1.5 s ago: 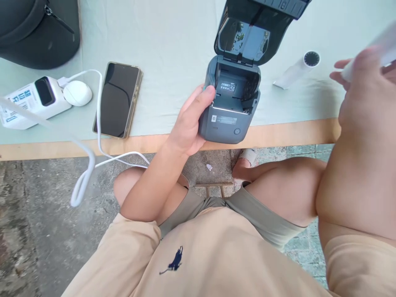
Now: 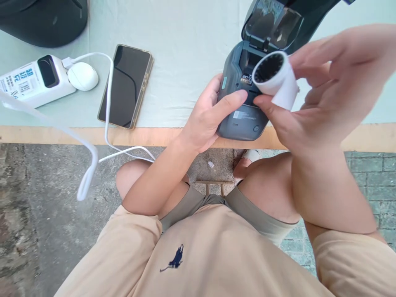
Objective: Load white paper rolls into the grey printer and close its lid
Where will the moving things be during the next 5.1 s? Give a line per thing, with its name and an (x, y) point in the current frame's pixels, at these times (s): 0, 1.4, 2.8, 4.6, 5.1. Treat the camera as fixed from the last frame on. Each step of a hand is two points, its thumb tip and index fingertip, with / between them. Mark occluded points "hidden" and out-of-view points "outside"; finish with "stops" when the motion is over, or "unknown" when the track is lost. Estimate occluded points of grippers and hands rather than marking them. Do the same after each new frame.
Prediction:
white paper roll with wide black core: (276, 78) (251, 98) (240, 122) (310, 73) (310, 73)
left hand: (241, 91)/(249, 83) (247, 108)/(240, 67) (216, 73)/(249, 76) (224, 71)/(249, 75) (229, 70)/(253, 76)

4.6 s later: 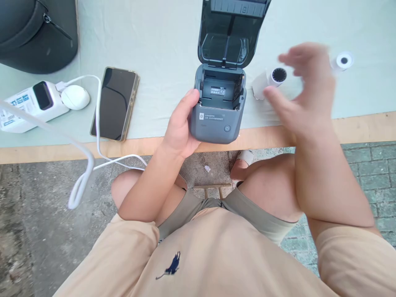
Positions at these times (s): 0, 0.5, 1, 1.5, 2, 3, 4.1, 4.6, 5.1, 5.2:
grey label printer: (219, 103) (222, 103) (221, 103) (219, 105) (224, 106) (224, 105) (228, 110) (223, 108) stops
white paper roll with narrow core: (339, 64) (312, 69) hidden (218, 100) (224, 110) (221, 135) (232, 113) (272, 92) (312, 72) (310, 74)
left hand: (197, 86)/(217, 88) (200, 85)/(220, 89) (206, 95)/(214, 85) (208, 95)/(211, 85) (223, 117)/(211, 79) (194, 88)/(223, 91) (219, 105)/(228, 88) (207, 96)/(216, 84) (207, 96)/(216, 84) (207, 93)/(218, 81)

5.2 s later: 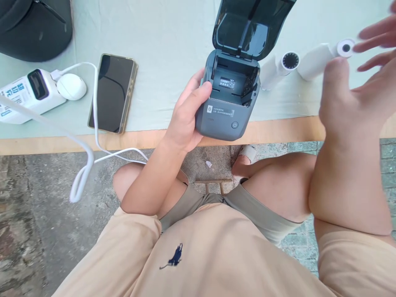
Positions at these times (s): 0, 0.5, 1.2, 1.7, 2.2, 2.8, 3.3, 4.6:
white paper roll with wide black core: (280, 68) (269, 69) (250, 70) (221, 93) (226, 116) (224, 123) (221, 123) hidden
left hand: (208, 80)/(221, 66) (209, 81)/(222, 63) (218, 89)/(218, 67) (218, 95)/(214, 69) (224, 100)/(215, 70) (210, 81)/(224, 73) (193, 72)/(228, 74) (218, 84)/(233, 81)

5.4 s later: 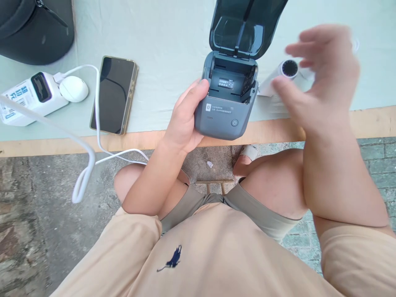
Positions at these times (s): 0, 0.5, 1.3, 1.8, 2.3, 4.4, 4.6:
white paper roll with narrow core: (354, 46) (308, 61) (238, 84) (233, 99) (224, 124) (279, 33) (290, 38)
left hand: (208, 78)/(221, 86) (208, 78)/(225, 82) (214, 84)/(225, 75) (225, 102)/(224, 81) (211, 102)/(214, 77) (205, 82)/(218, 81) (203, 81)/(220, 80)

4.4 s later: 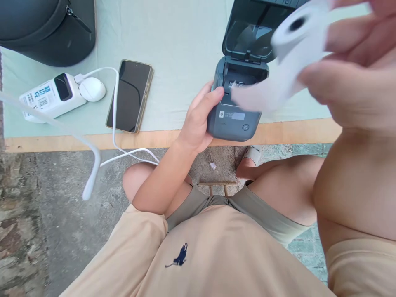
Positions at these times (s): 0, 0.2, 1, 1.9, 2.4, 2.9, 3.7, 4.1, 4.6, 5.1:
grey label printer: (238, 100) (237, 98) (238, 94) (238, 98) (236, 94) (242, 92) (239, 94) (239, 95) (239, 94) (240, 97)
white paper roll with wide black core: (290, 81) (290, 81) (283, 80) (251, 81) (236, 93) (242, 96) (240, 114) (236, 119) (237, 96) (242, 95)
white paper roll with narrow core: (298, 43) (308, 46) (333, 55) stops
left hand: (221, 85)/(232, 84) (219, 84)/(234, 83) (220, 81)/(237, 74) (228, 90)/(234, 75) (230, 92)/(233, 78) (236, 102)/(235, 83) (210, 67)/(240, 75) (206, 78)/(235, 82) (206, 76)/(232, 84) (225, 83)/(237, 80)

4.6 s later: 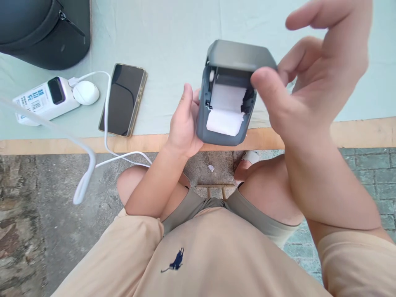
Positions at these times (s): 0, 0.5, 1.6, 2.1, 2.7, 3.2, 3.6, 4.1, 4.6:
white paper roll with wide black core: (226, 102) (232, 101) (267, 73) stops
white paper roll with narrow core: (322, 62) (322, 62) (322, 62) (318, 64) (244, 75) (242, 85) (247, 81) (218, 98) (229, 104)
left hand: (195, 82)/(223, 90) (214, 89)/(228, 86) (192, 82)/(221, 82) (196, 80)/(221, 82) (211, 87)/(222, 82) (214, 89)/(224, 78) (217, 89)/(226, 77) (214, 94)/(216, 85) (225, 110)/(217, 82)
right hand: (257, 78)/(276, 34) (240, 103)/(236, 80) (260, 89)/(267, 64) (303, 68)/(317, 40) (250, 99)/(244, 55) (251, 99)/(248, 87) (256, 94)/(252, 84) (224, 132)/(224, 117) (275, 76)/(290, 2)

